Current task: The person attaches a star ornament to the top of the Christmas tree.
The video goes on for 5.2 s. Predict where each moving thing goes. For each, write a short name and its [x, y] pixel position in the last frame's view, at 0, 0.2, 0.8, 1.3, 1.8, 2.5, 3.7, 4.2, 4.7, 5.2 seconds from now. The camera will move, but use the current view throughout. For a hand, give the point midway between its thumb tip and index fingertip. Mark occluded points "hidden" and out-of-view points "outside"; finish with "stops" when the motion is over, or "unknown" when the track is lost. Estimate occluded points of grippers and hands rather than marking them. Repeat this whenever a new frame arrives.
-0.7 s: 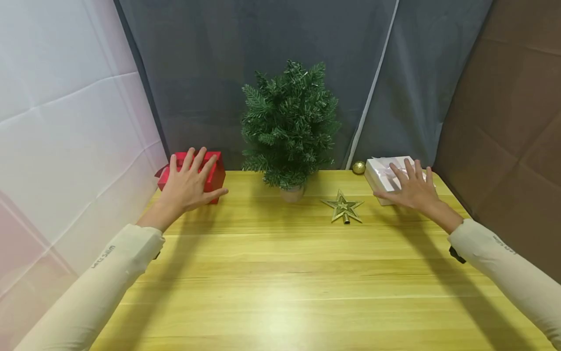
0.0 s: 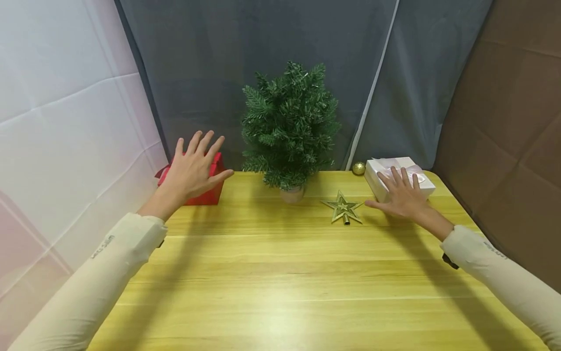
left hand: [217, 156] [220, 148] [224, 121] [233, 105] [246, 98] [257, 98] [253, 108] stops
right hand: [360, 187] [356, 188] [349, 192] [343, 194] [340, 196] [338, 200] [337, 212] [337, 209] [337, 202] [335, 199]

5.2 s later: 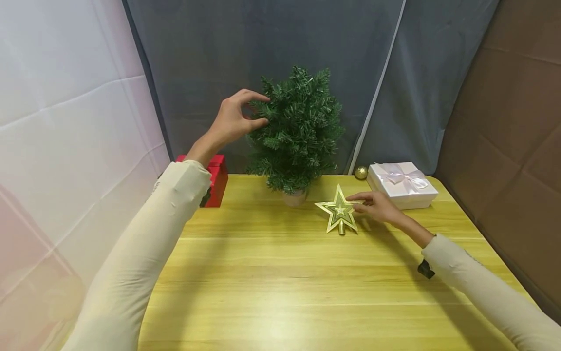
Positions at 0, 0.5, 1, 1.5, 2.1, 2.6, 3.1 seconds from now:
gold star tree topper: [340, 210] [348, 202] [361, 184] [367, 173] [371, 155] [375, 126] [374, 100]
right hand: [338, 203] [347, 194] [360, 179] [367, 167] [372, 149] [377, 121] [376, 96]

